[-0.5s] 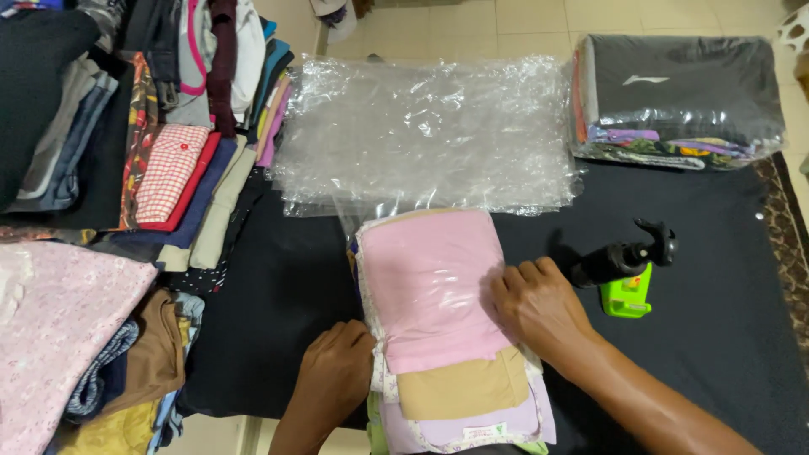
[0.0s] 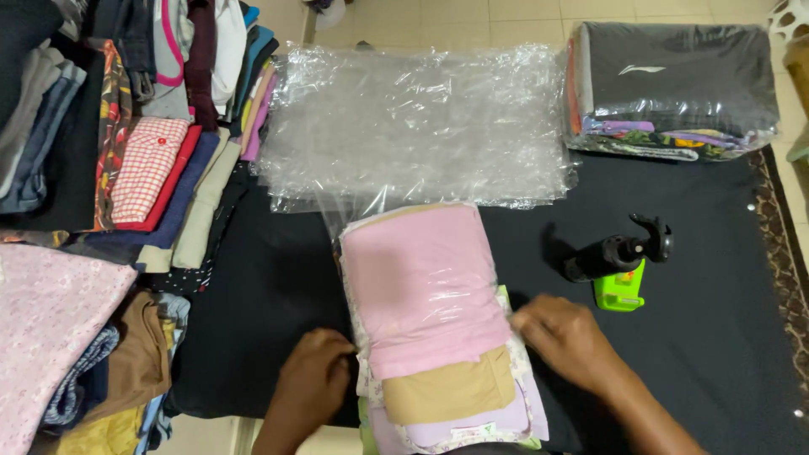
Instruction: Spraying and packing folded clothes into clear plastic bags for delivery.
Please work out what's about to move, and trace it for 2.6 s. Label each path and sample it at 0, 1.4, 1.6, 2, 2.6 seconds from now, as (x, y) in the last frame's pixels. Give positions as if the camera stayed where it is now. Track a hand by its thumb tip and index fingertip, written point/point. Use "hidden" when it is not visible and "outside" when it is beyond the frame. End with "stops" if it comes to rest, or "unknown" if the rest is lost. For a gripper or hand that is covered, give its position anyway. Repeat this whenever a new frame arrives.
stack of folded pink, tan and lilac clothes: (436, 331) (435, 310) (439, 311) stops
clear plastic bag: (420, 278) (420, 261) (425, 269) (429, 277) (430, 277)
left hand: (341, 359)/(346, 345) (369, 288)/(358, 265) (376, 298)/(356, 266) (380, 315)/(360, 288) (380, 322)/(364, 294)
right hand: (517, 329)/(521, 327) (495, 273)/(504, 267) (498, 287)/(509, 287) (504, 300)/(506, 295) (504, 293)/(485, 287)

